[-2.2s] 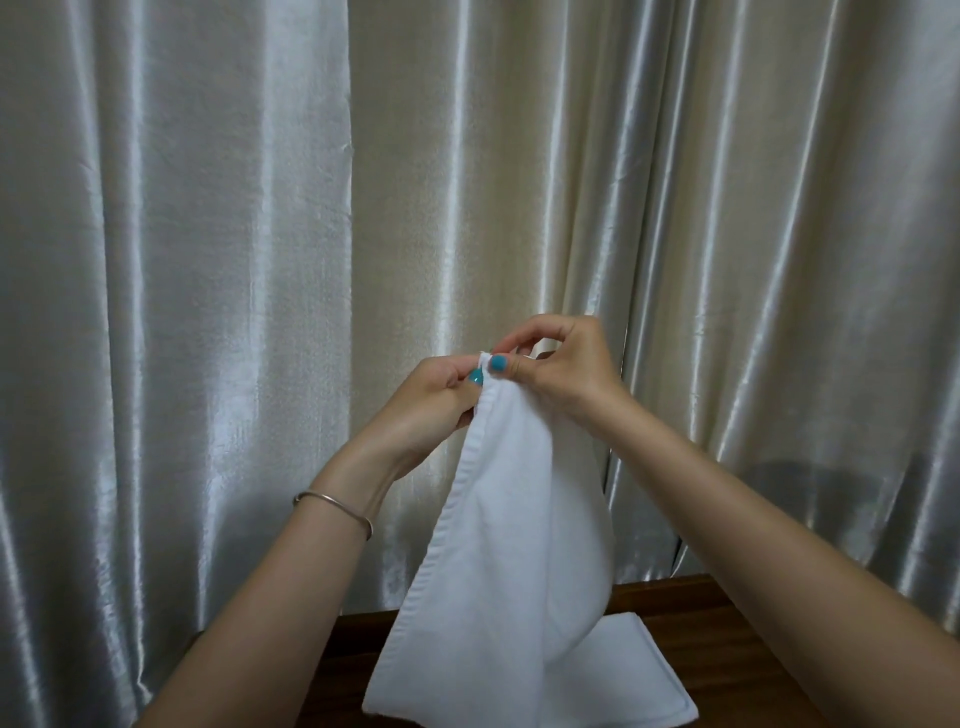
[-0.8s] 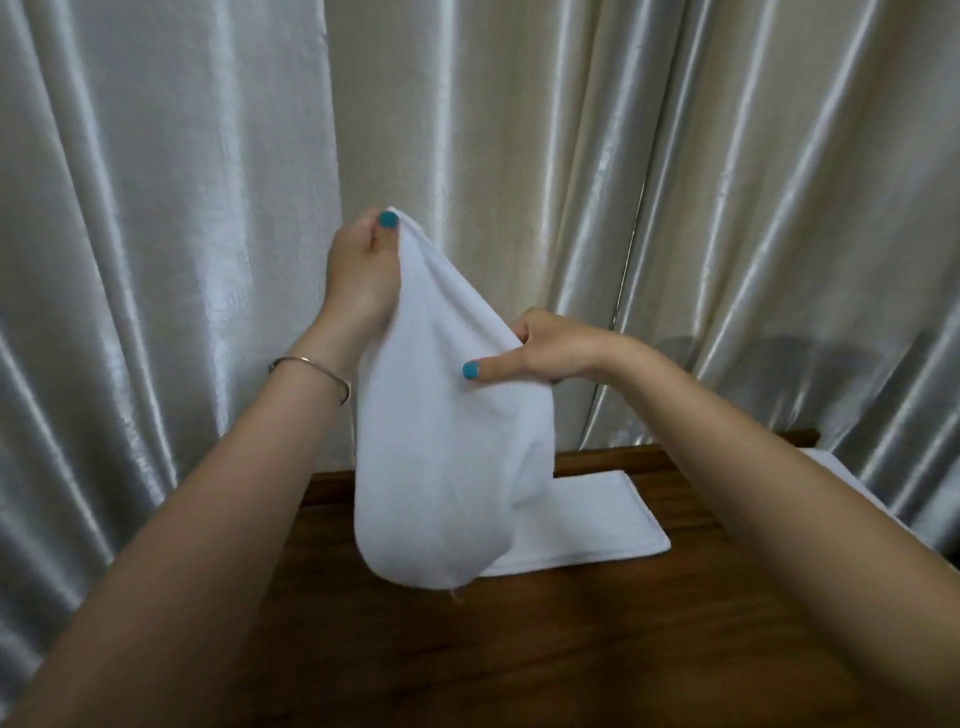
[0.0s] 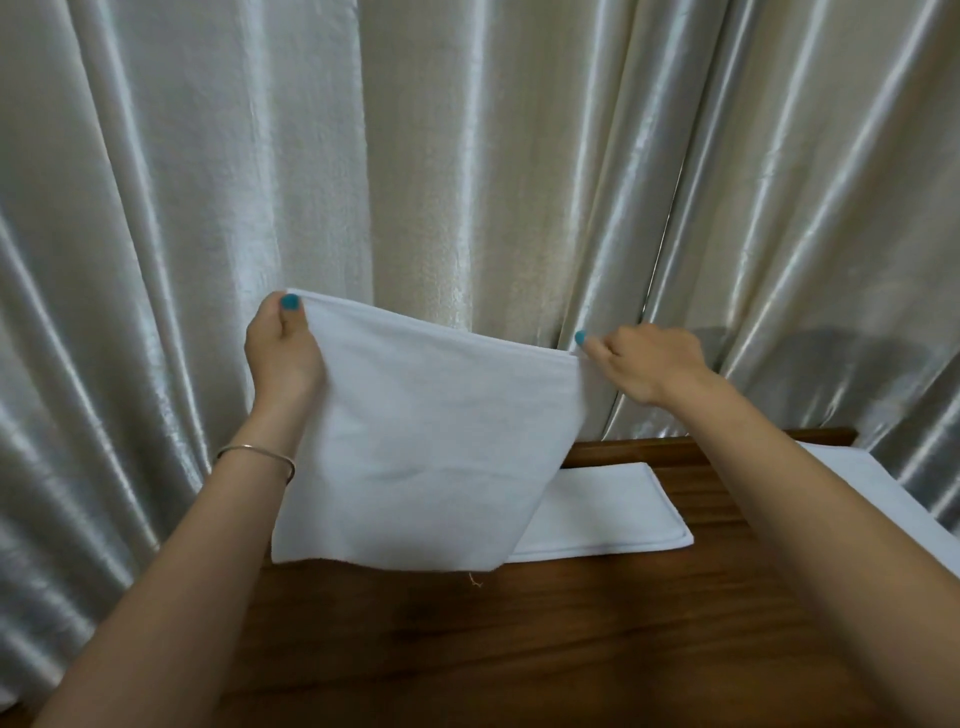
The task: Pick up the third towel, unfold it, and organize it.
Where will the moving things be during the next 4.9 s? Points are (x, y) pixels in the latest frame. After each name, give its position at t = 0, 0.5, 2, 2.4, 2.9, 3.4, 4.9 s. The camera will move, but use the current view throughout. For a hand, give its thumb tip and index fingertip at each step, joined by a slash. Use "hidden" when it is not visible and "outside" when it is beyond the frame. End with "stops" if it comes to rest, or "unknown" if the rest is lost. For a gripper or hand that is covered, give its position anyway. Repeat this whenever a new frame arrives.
white towel: (423, 438) (453, 439) (536, 436) (526, 389) (534, 452) (528, 397) (519, 453)
left hand: (285, 303)/(308, 321) (282, 307)/(306, 328) (414, 341)/(422, 346) (336, 281)/(367, 306) (354, 312)/(368, 346) (460, 287)/(485, 322) (447, 297)/(473, 312)
right hand: (578, 334)/(624, 375) (586, 345)/(626, 357) (640, 322)/(649, 336) (694, 255)/(695, 278) (652, 308)/(653, 323) (550, 289)/(548, 287) (583, 345)/(598, 344)

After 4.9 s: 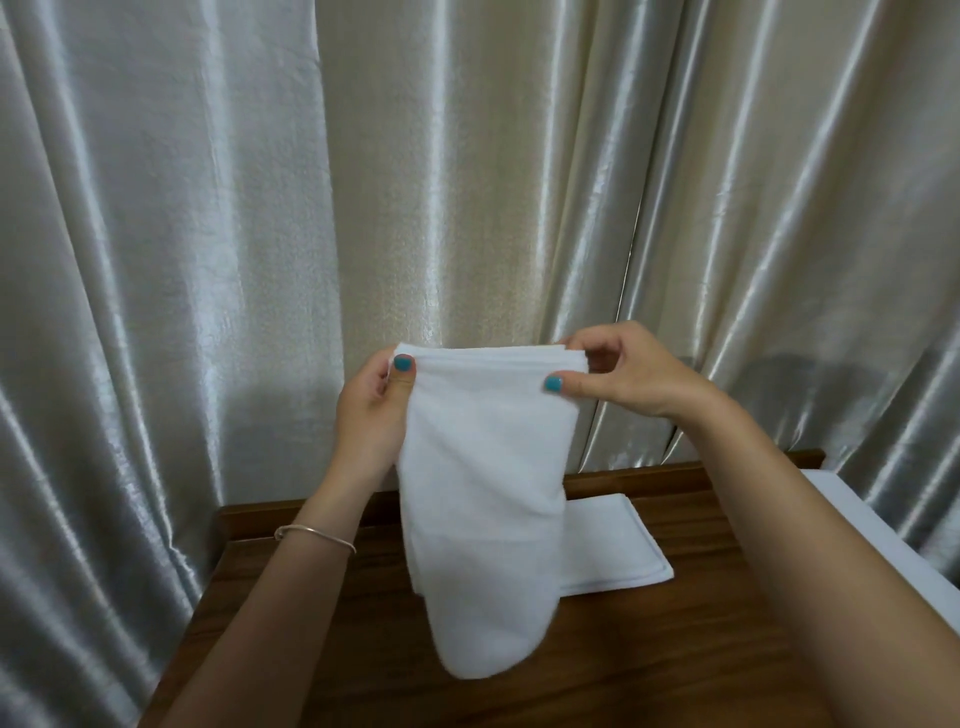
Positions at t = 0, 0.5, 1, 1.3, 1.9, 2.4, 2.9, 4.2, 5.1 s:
white towel: (486, 503) (507, 508) (554, 483) (565, 450) (578, 480) (569, 457) (585, 462) (577, 438) (587, 431)
left hand: (409, 344)/(435, 359) (454, 348)/(460, 371) (519, 464)/(480, 413) (499, 443)/(488, 399) (525, 462)/(546, 467) (503, 437)/(515, 418) (497, 489)/(518, 460) (466, 505)/(484, 490) (484, 514)/(498, 493)
right hand: (547, 389)/(562, 388) (541, 372)/(542, 361) (545, 346)/(550, 331) (574, 329)/(579, 315) (589, 316)/(594, 302) (598, 318)/(604, 303) (606, 309)/(615, 297) (608, 289)/(622, 281) (622, 279)/(638, 271)

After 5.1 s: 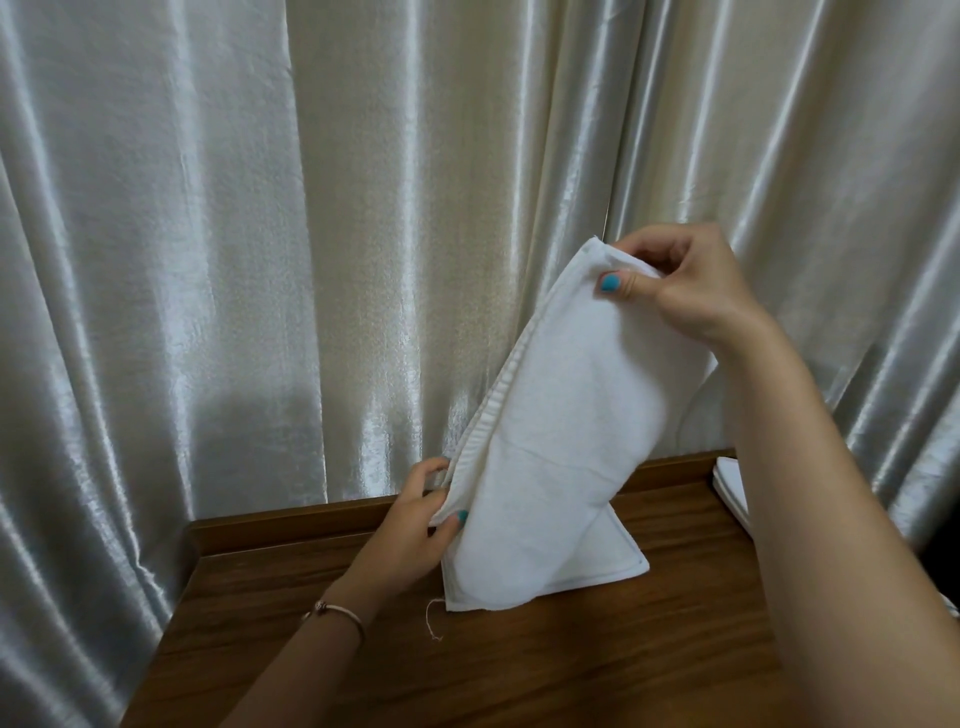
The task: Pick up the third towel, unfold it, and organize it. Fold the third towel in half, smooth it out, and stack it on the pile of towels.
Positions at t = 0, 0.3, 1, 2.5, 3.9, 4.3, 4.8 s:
white towel: (562, 428) (569, 436) (573, 436) (588, 426) (565, 508) (543, 512) (536, 535)
left hand: (464, 514)/(477, 493) (483, 526)/(493, 487) (462, 520)/(469, 519) (506, 540)/(490, 509) (448, 463)/(443, 496) (449, 504)/(443, 488) (451, 524)/(441, 526)
right hand: (591, 281)/(606, 273) (594, 279)/(605, 271) (622, 281)/(635, 279) (611, 269)/(624, 266) (662, 434)/(660, 438) (622, 466)/(618, 465) (607, 501)/(610, 503)

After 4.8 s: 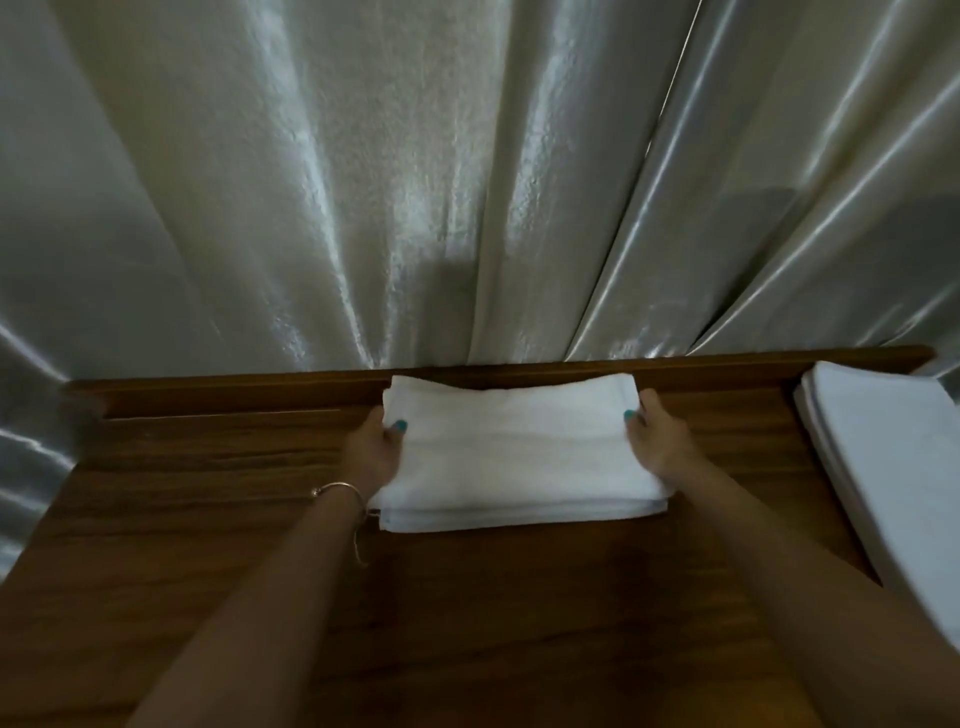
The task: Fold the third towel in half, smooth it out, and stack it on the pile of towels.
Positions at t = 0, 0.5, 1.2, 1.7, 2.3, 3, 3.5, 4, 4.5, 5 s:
white towel: (518, 446) (520, 452) (515, 456) (519, 463) (636, 495) outside (958, 504) outside stops
white towel: (522, 518) (522, 518) hidden hidden hidden outside hidden hidden hidden hidden
left hand: (400, 420)/(391, 418) (503, 429)/(494, 395) (470, 433)/(428, 392) (460, 436)/(415, 441) (532, 431)/(527, 431) outside (925, 377)/(907, 346) (952, 373)/outside outside outside
right hand: (630, 412)/(634, 414) (502, 429)/(501, 397) (585, 421)/(607, 383) (585, 433)/(635, 442) (771, 466)/(752, 478) outside outside outside outside outside

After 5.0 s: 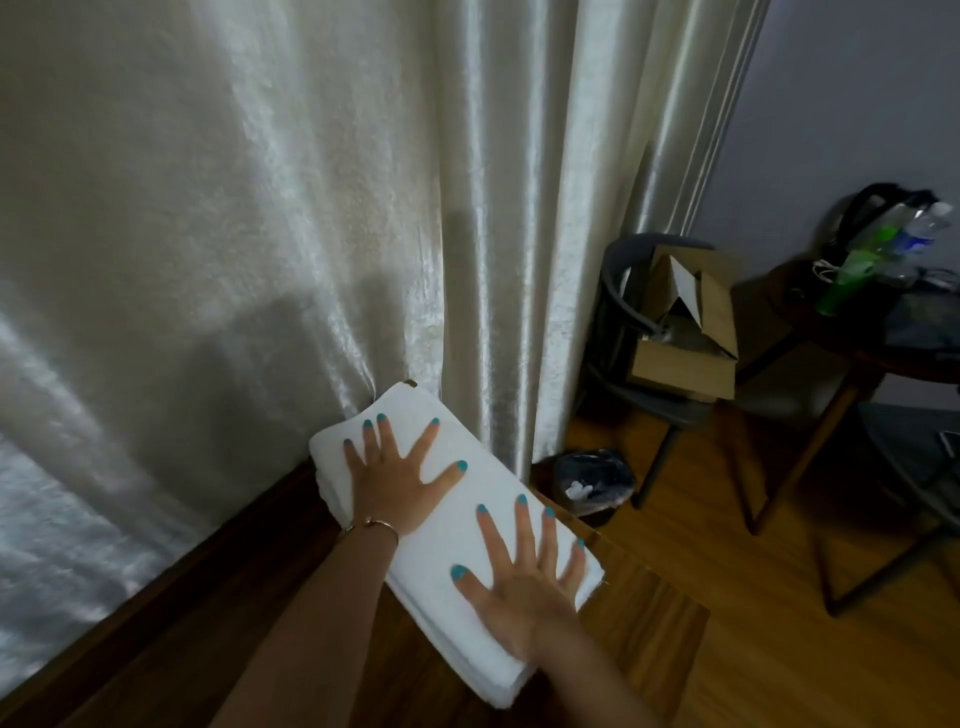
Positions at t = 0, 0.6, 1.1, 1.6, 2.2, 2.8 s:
white towel: (453, 533) (468, 535) (484, 512) stops
left hand: (459, 462)/(430, 414) (454, 474)/(397, 445) (474, 451)/(402, 436) (469, 430)/(402, 423) (435, 424)/(413, 398) (417, 455)/(403, 430)
right hand: (455, 563)/(486, 502) (512, 613)/(495, 508) (550, 571)/(519, 480) (527, 532)/(506, 473) (482, 481)/(467, 435) (466, 476)/(453, 432)

